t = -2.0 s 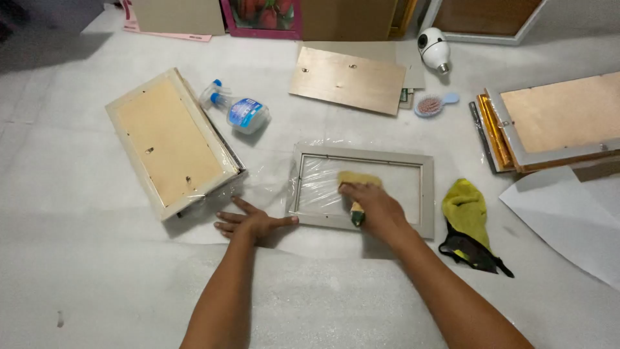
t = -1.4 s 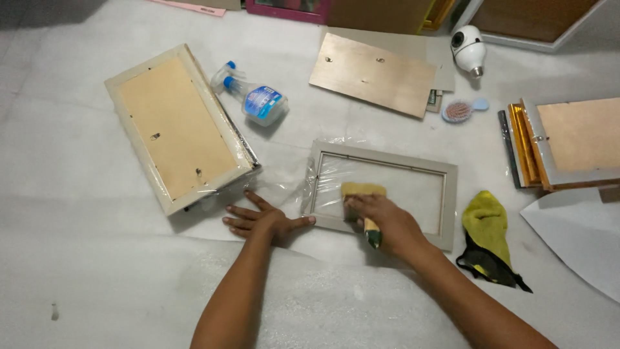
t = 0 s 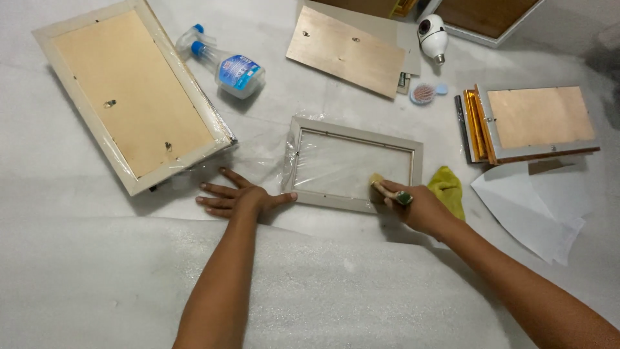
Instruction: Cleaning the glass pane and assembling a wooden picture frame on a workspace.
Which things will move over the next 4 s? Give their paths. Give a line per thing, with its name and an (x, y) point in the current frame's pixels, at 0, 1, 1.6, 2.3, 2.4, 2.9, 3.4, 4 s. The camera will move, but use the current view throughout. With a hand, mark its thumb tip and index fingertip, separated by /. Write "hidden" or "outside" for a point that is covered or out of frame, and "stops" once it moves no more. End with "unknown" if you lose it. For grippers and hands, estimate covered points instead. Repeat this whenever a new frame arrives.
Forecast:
wide paintbrush with green-tipped handle: (387, 191) (423, 167) (375, 155) (326, 141) (344, 146) (350, 174) (467, 184) (469, 196)
right hand: (385, 202)/(377, 182) (416, 157)/(426, 164) (378, 153)/(381, 150) (318, 139)/(319, 134) (339, 139)/(341, 134) (349, 171)/(348, 162) (472, 175)/(474, 164) (468, 184)/(468, 170)

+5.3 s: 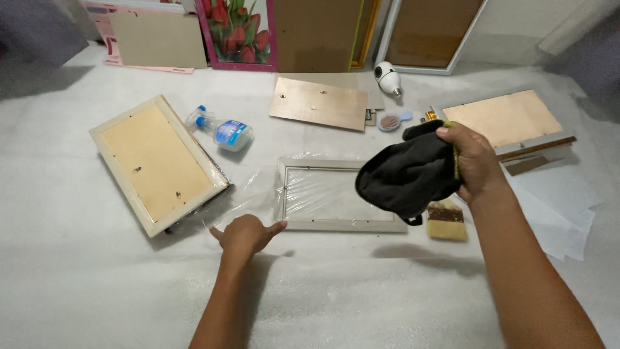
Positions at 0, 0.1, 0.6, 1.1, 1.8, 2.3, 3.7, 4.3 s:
yellow and black cleaning cloth: (409, 174) (389, 178) (349, 181) (333, 183) (338, 169) (336, 178) (348, 159) (337, 164)
left hand: (290, 223)/(257, 237) (295, 223)/(262, 238) (321, 189)/(325, 182) (292, 171)/(306, 163) (303, 179)/(304, 160) (289, 167)/(297, 160) (284, 173)/(274, 148) (277, 176)/(272, 178)
right hand: (441, 134)/(442, 134) (423, 141)/(421, 140) (384, 168)/(375, 155) (360, 187)/(348, 189) (380, 179)/(374, 167) (403, 147)/(384, 155) (408, 154)/(398, 153) (404, 161)/(405, 167)

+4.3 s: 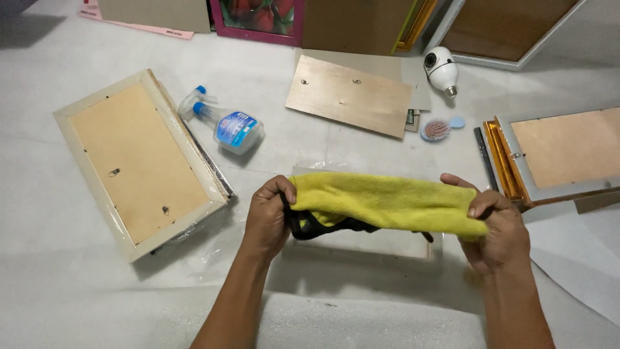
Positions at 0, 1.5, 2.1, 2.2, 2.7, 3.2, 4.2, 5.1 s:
yellow and black cleaning cloth: (385, 205) (376, 221) (377, 238) (372, 236) (373, 223) (333, 214) (327, 192) (321, 195)
left hand: (295, 196)/(289, 203) (365, 260)/(382, 220) (342, 212)/(341, 209) (351, 216)/(346, 216) (284, 173)/(273, 164) (366, 276)/(355, 259) (354, 267)/(346, 248) (354, 270)/(343, 252)
right hand: (472, 201)/(476, 215) (392, 234)/(380, 209) (447, 239)/(386, 188) (407, 239)/(378, 225) (382, 245)/(373, 217) (345, 231)/(330, 207) (337, 200)/(328, 188) (332, 206)/(327, 192)

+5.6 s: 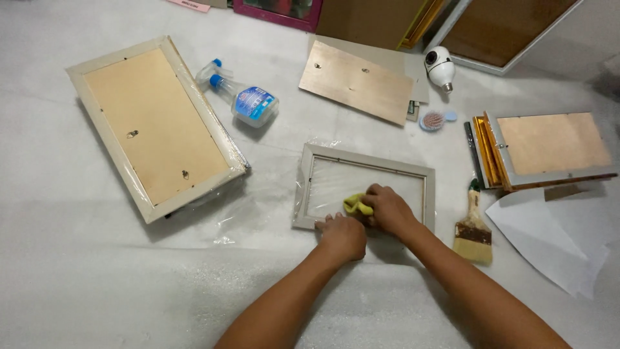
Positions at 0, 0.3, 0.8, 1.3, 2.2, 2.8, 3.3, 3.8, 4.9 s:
yellow and black cleaning cloth: (359, 207) (368, 209) (376, 199) (400, 194) (409, 205) (388, 223) (381, 183) (355, 212) (347, 187)
left hand: (359, 238)/(347, 225) (361, 238)/(349, 228) (361, 243)/(350, 230) (359, 240)/(350, 232) (355, 239)/(349, 230) (361, 242)/(350, 231) (359, 243)/(352, 232) (360, 236)/(351, 225) (341, 194)/(329, 194)
right hand: (372, 218)/(364, 205) (378, 220)/(375, 210) (387, 211)/(382, 196) (403, 197)/(403, 188) (409, 195)/(412, 193) (391, 229)/(392, 221) (386, 186)/(387, 177) (368, 224)/(364, 215) (351, 194)/(352, 185)

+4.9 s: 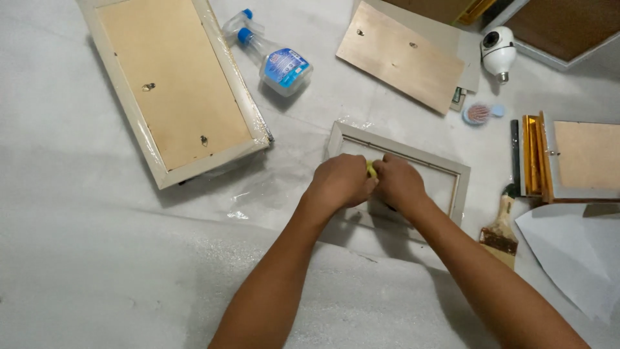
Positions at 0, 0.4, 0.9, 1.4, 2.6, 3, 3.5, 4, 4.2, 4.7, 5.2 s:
yellow and black cleaning cloth: (372, 174) (400, 187) (431, 202) (363, 164) (416, 194) (396, 201) (405, 202) (373, 197) (359, 190) (435, 213) (356, 187)
left hand: (371, 185)/(356, 181) (366, 152)/(349, 144) (355, 131)/(337, 119) (494, 247)/(487, 259) (368, 151)/(358, 145) (391, 157)/(379, 158) unknown
right hand: (375, 182)/(378, 172) (358, 181)/(364, 168) (436, 210)/(438, 201) (368, 174)/(373, 164) (416, 176)/(421, 173) (392, 184)/(402, 177) (402, 188)/(406, 177) (369, 179)/(376, 171) (357, 171)/(364, 162) (434, 192)/(439, 191) (353, 173)/(357, 162)

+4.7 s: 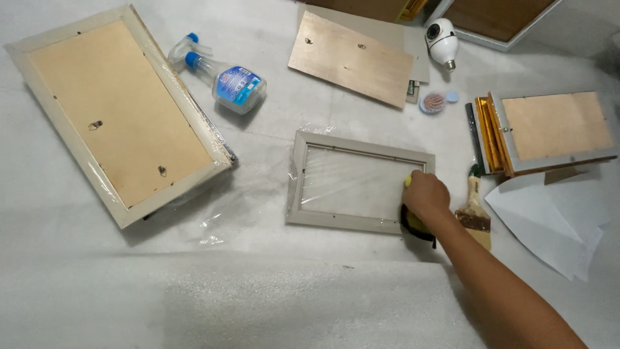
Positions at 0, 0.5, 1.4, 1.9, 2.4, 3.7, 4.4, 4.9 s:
yellow and black cleaning cloth: (412, 209) (330, 197) (367, 198) (471, 228) hidden hidden (484, 292) (484, 292)
clear spray bottle with blue label: (232, 85) (232, 85) (232, 85) (232, 85) (232, 85) (435, 251) (359, 262) (451, 280)
left hand: (162, 194)/(185, 233) (196, 346)/outside (309, 152)/(303, 153) (310, 160)/(298, 154) (293, 172)/(279, 167) (303, 169)/(291, 159) (301, 162)/(291, 151) (304, 166)/(293, 154)
right hand: (408, 189)/(413, 186) (325, 185)/(328, 173) (354, 184)/(358, 177) (447, 192)/(471, 167) (263, 111)/(276, 76) (417, 210)/(421, 205) (318, 208)/(327, 205) (397, 231)/(400, 227)

